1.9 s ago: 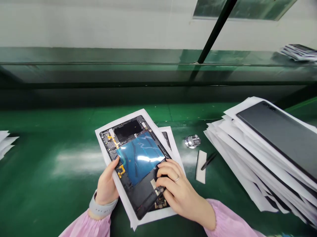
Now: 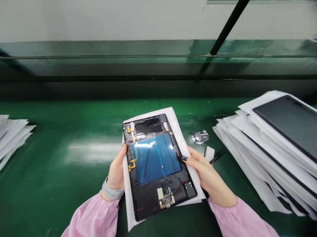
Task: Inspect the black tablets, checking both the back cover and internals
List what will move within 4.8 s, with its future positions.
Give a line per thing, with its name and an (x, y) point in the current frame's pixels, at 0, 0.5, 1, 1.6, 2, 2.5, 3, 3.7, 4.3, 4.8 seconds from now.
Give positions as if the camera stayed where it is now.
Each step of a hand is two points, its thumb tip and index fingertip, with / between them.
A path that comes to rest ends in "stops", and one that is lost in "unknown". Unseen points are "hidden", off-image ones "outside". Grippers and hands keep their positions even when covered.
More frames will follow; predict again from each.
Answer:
black tablet with exposed internals: (157, 163) (163, 167) (169, 162) (174, 162) (175, 163) (176, 169) (178, 173) (159, 175) (162, 168) (162, 166)
white protective foam sheet: (159, 162) (165, 164) (171, 157) (180, 154) (185, 149) (182, 165) (186, 167) (160, 168) (164, 163) (163, 164)
left hand: (130, 145)/(145, 145) (137, 146)/(149, 148) (134, 149)/(144, 142) (144, 161)/(140, 142) (144, 162)/(142, 146) (146, 160)/(144, 143) (146, 163)/(147, 146) (125, 153)/(133, 147) (135, 145)/(135, 135) (139, 141)/(139, 132)
right hand: (181, 156)/(175, 146) (179, 155)/(175, 151) (189, 152)/(183, 150) (201, 160)/(193, 153) (201, 169)/(195, 169) (199, 171)/(191, 153) (207, 191)/(186, 165) (180, 165)/(175, 155) (183, 158)/(178, 150) (183, 154)/(181, 157)

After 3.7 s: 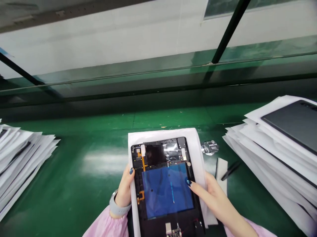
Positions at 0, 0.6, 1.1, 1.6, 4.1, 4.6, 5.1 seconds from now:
black tablet with exposed internals: (166, 188) (170, 181) (170, 180) (167, 176) hidden hidden hidden
black tablet with grey back cover: (295, 128) (295, 128) (295, 128) (295, 128) hidden hidden (160, 166)
white protective foam sheet: (167, 181) (171, 176) (173, 177) (176, 176) hidden hidden (199, 162)
white protective foam sheet: (290, 130) (290, 130) (290, 130) (290, 130) hidden hidden (166, 164)
left hand: (133, 165)/(141, 159) (142, 157)/(143, 147) (146, 153)/(146, 143) (143, 154)/(142, 144) unknown
right hand: (188, 178)/(183, 168) (190, 170)/(185, 163) (192, 166)/(190, 170) (211, 156)/(210, 140) unknown

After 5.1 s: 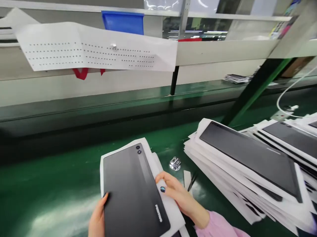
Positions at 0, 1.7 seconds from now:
black tablet with grey back cover: (133, 194) (144, 200)
white protective foam sheet: (139, 190) (145, 212)
left hand: (110, 202)/(108, 195) (122, 191)/(127, 193)

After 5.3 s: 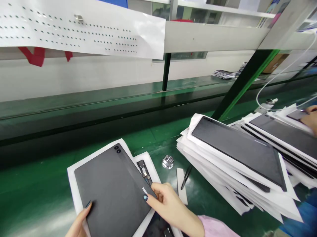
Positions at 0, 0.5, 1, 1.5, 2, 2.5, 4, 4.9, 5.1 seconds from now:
black tablet with grey back cover: (114, 192) (123, 186) (147, 179) (120, 202) (118, 202) (117, 203) (126, 208) (126, 202) (127, 202)
white protective foam sheet: (110, 190) (111, 198) (113, 208) (111, 214) (110, 211) (109, 212) (124, 210) (127, 210) (128, 210)
right hand: (146, 196)/(161, 202) (147, 205)/(144, 175) (161, 201)/(154, 196) (151, 219)/(137, 224) (149, 217)/(134, 229) (149, 217)/(134, 226) (146, 199)/(148, 209) (151, 186)/(153, 170) (150, 187)/(148, 178)

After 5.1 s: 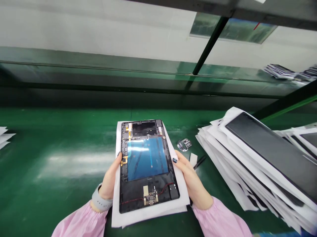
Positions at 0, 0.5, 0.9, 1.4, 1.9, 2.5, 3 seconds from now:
black tablet with grey back cover: (147, 163) (148, 164) (150, 166) (155, 165) (160, 166) (162, 167) (162, 169)
white protective foam sheet: (147, 169) (149, 171) (150, 171) (155, 171) (160, 169) (162, 166) (163, 164)
left hand: (126, 155)/(141, 152) (128, 156)/(142, 153) (130, 157)/(142, 159) (130, 156)/(139, 155) (136, 163)/(140, 152) (138, 163)/(143, 155) (137, 165)/(143, 156)
right hand: (171, 158)/(166, 151) (169, 163)/(165, 152) (169, 162)/(165, 152) (173, 158)/(171, 149) (177, 158)/(175, 150) (180, 161)/(179, 153) (182, 165)/(183, 153)

